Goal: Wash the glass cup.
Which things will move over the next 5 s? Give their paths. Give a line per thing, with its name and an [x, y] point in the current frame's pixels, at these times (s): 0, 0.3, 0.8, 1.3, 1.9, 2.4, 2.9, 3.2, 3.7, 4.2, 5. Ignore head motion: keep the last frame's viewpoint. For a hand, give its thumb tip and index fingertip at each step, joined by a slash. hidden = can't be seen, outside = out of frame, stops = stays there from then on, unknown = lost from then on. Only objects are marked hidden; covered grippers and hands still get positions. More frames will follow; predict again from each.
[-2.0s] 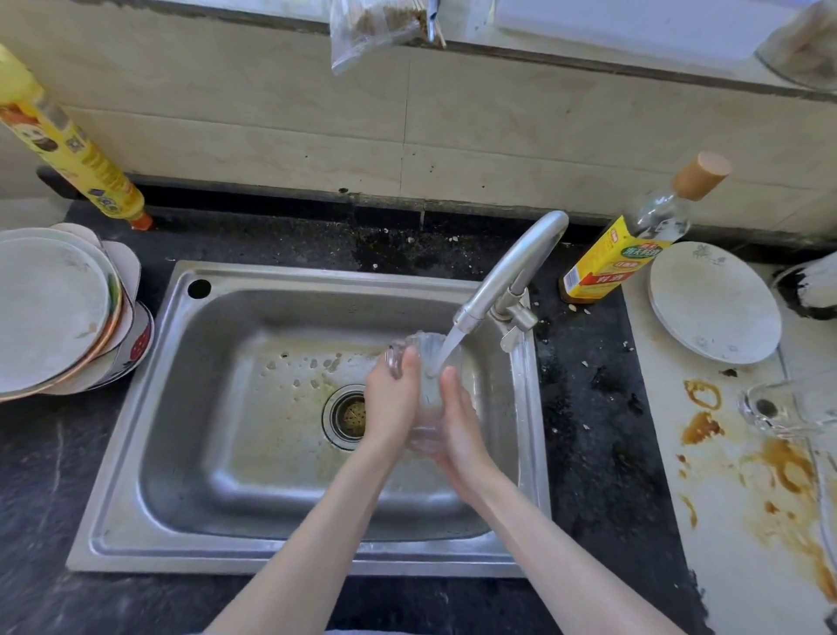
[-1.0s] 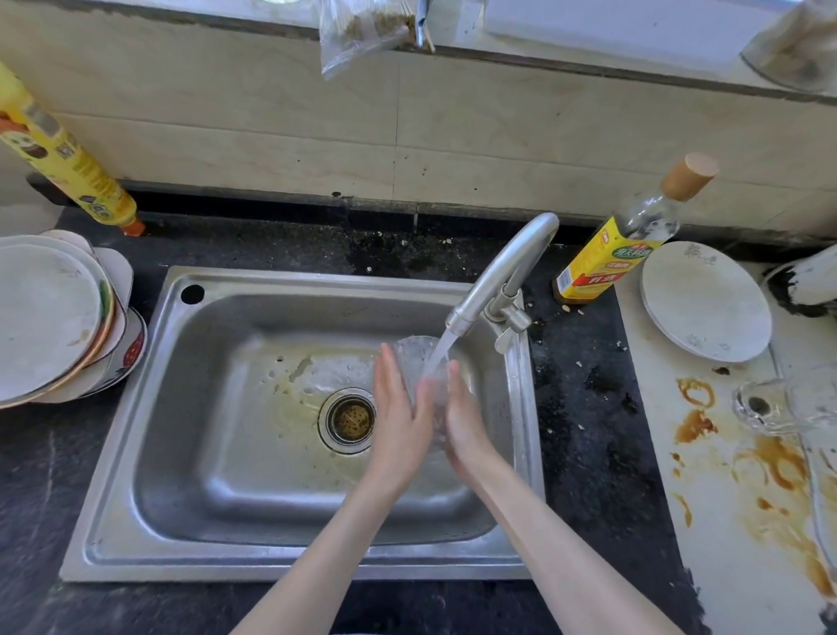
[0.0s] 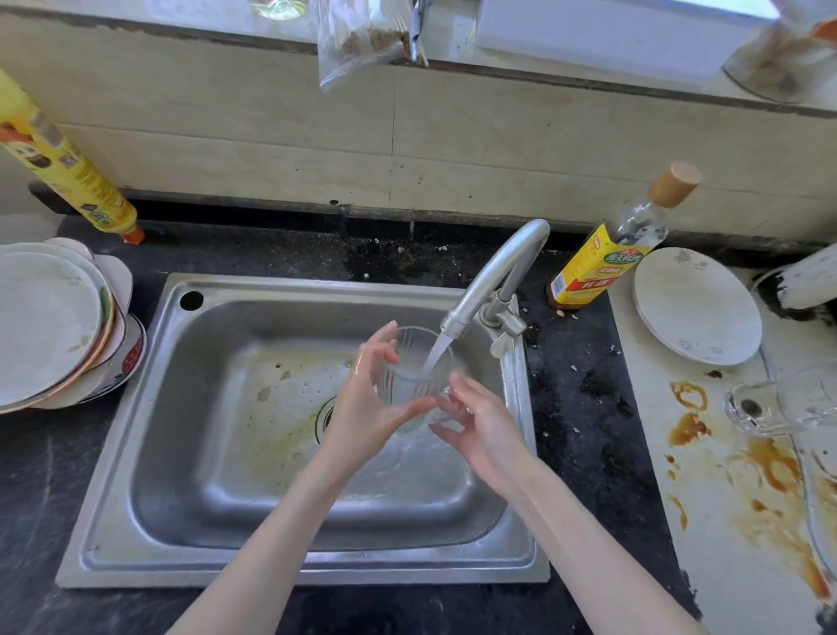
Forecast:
ribbed clear glass mug: [418, 373] [429, 364] [413, 372] [439, 389] [429, 365] [423, 379] [423, 374] [443, 372] [442, 346] [435, 362] [420, 374]
left hand: [444, 402]/[404, 370] [422, 389]/[416, 378] [416, 423]/[423, 394] [390, 449]/[417, 445] [438, 396]/[462, 373] [430, 416]/[436, 397] [446, 375]/[463, 375] [446, 429]/[454, 405] [436, 376]/[462, 343] [438, 404]/[460, 382] [468, 385]/[485, 372]
right hand: [443, 374]/[443, 393] [443, 383]/[445, 402] [436, 394]/[429, 411] [456, 342]/[416, 370] [484, 331]/[424, 345] [444, 344]/[446, 341] [465, 340]/[423, 360] [473, 342]/[441, 356] [498, 328]/[432, 342] [476, 322]/[419, 337] [458, 337]/[439, 344]

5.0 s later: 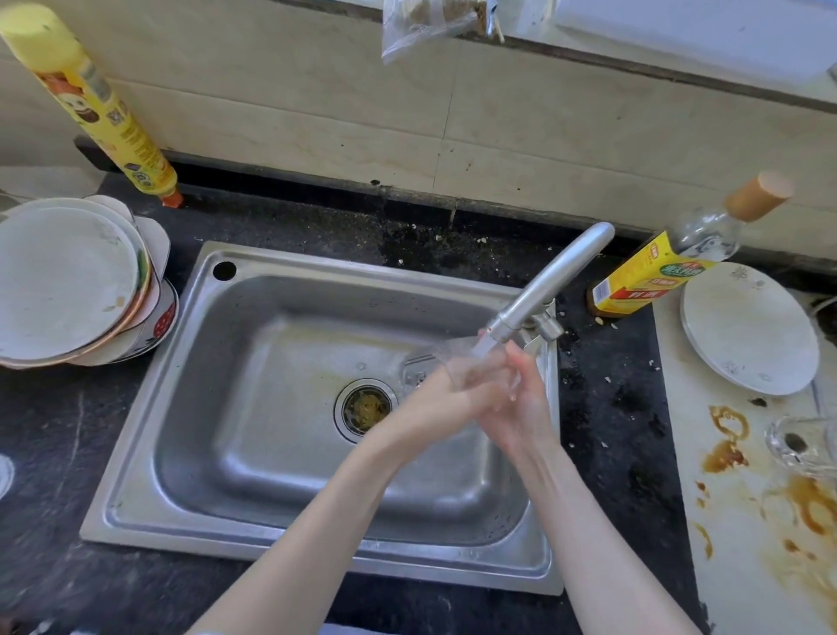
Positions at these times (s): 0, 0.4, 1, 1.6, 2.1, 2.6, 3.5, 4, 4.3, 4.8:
ribbed clear glass mug: [455, 373] [459, 371] [463, 381] [466, 379] [466, 355] [462, 361] [454, 352] [454, 378] [446, 413] [548, 630]
left hand: [507, 391]/[524, 379] [481, 392]/[489, 377] [490, 411]/[509, 376] [462, 389]/[459, 373] [453, 390]/[476, 385] [458, 393]/[456, 405] [453, 369]/[460, 370] [423, 393]/[429, 392] [411, 417]/[422, 422] [484, 567]/[483, 582]
right hand: [500, 340]/[476, 343] [486, 342]/[455, 361] [492, 350]/[467, 355] [489, 346]/[470, 362] [478, 362]/[459, 357] [518, 366]/[511, 359] [514, 366]/[501, 381] [450, 385]/[482, 370] [466, 424]/[477, 420] outside

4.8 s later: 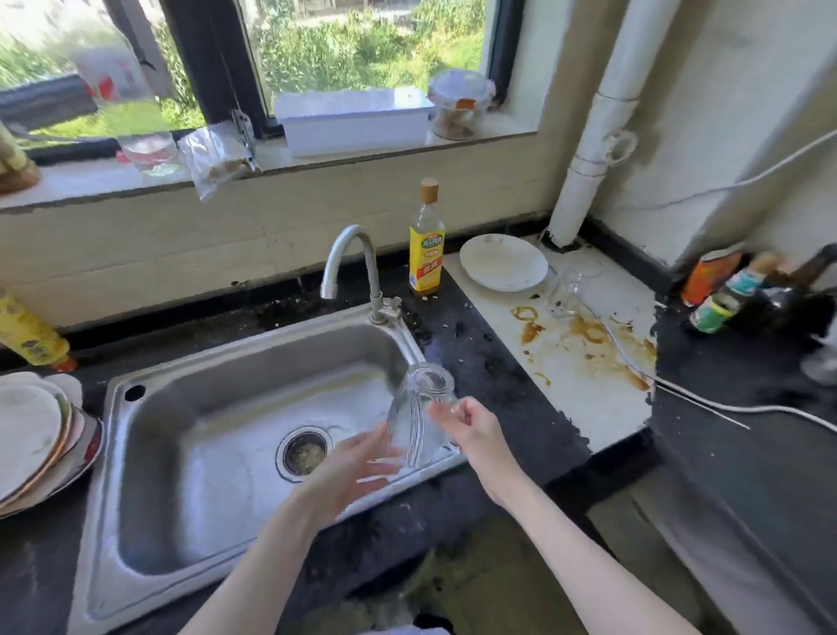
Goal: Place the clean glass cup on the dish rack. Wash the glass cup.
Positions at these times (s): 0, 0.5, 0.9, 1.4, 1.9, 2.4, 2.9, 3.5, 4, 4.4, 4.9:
ribbed clear glass mug: [420, 414] outside hidden hidden hidden outside outside outside hidden hidden hidden
left hand: [387, 424]/[398, 443] outside unknown
right hand: [426, 403]/[463, 422] outside unknown

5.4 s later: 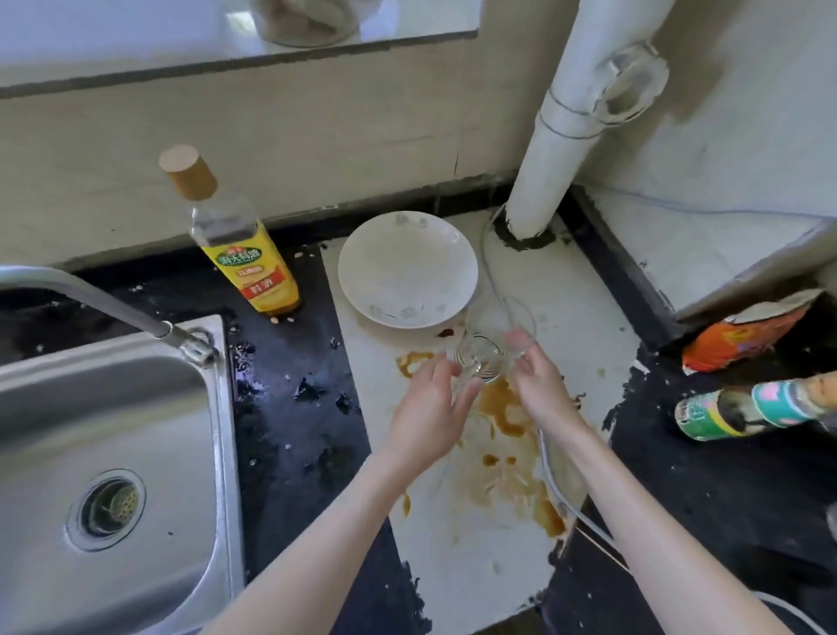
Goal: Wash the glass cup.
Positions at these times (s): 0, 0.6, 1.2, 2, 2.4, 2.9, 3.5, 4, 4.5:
smooth clear glass mug: [494, 339] [332, 415] [29, 513] [59, 516] [62, 515] [54, 507] [90, 521] [78, 512] [73, 499]
metal faucet handle: [200, 350] [200, 350] [185, 357] [161, 376] stops
left hand: [474, 377]/[458, 370] [293, 431]/[302, 458] outside [15, 520]/outside [18, 520]/[10, 553] outside/[10, 529] [23, 498]/[52, 527] outside/[45, 476] [0, 456]/[53, 440]
right hand: [508, 353]/[510, 322] [358, 415]/[339, 385] [175, 364]/[187, 337] [190, 425]/[185, 377] [170, 436]/[174, 391] [7, 549]/[44, 481] [40, 501]/[48, 542] [44, 474]/[32, 512] [45, 473]/[22, 502]

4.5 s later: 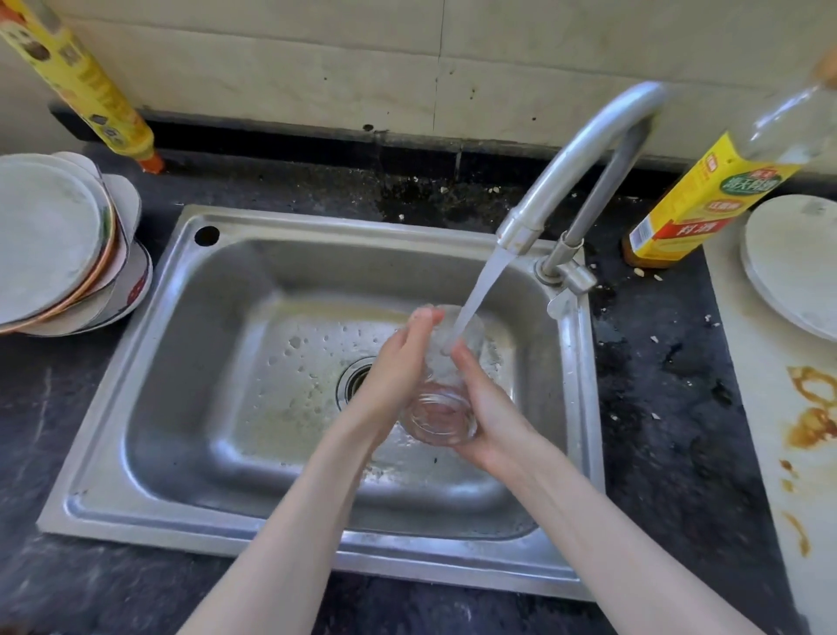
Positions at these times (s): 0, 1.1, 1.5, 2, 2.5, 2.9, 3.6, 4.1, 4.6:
smooth clear glass mug: [442, 376] [447, 377] [496, 375] [505, 374] [468, 398] [455, 357] [482, 356] [463, 361] [455, 369]
left hand: [432, 306]/[454, 310] [405, 311]/[445, 322] [422, 323]/[465, 337] [469, 340]/[493, 332] [459, 372]/[445, 343] [478, 384]/[429, 354] [477, 385]/[462, 377] [439, 390]/[463, 391] [423, 407]/[455, 401]
right hand: [446, 340]/[418, 359] [431, 362]/[444, 346] [475, 372]/[501, 332] [497, 349]/[492, 358] [474, 380]/[440, 367] [477, 366]/[466, 339] [500, 371]/[484, 420] [493, 385]/[511, 427] [511, 335]/[457, 349]

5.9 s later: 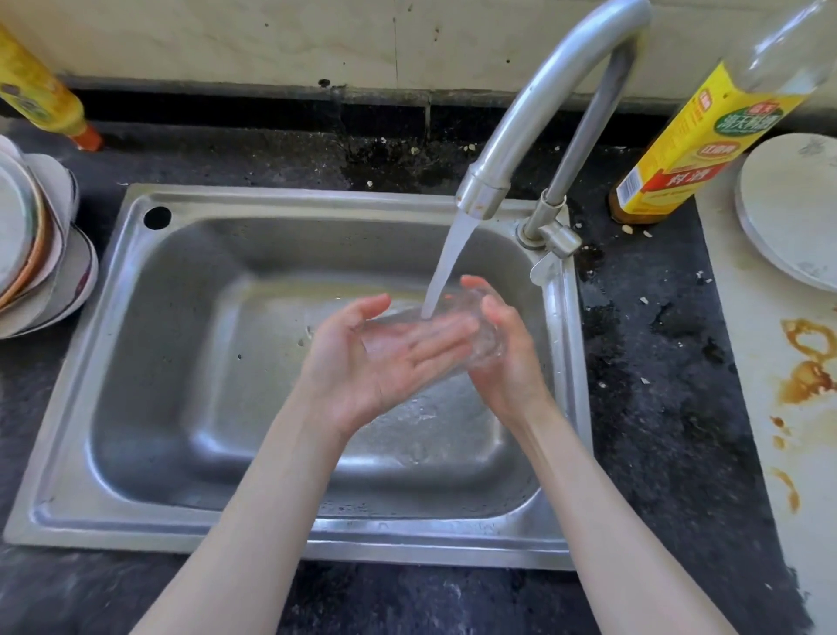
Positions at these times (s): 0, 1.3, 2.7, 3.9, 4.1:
left hand: [406, 307]/[468, 321] [430, 321]/[450, 325] [392, 289]/[410, 328] [430, 318]/[435, 344] [440, 319]/[447, 331]
right hand: [475, 299]/[452, 283] [471, 302]/[462, 285] [455, 310]/[450, 311] [461, 317]/[429, 340] [479, 329]/[471, 309]

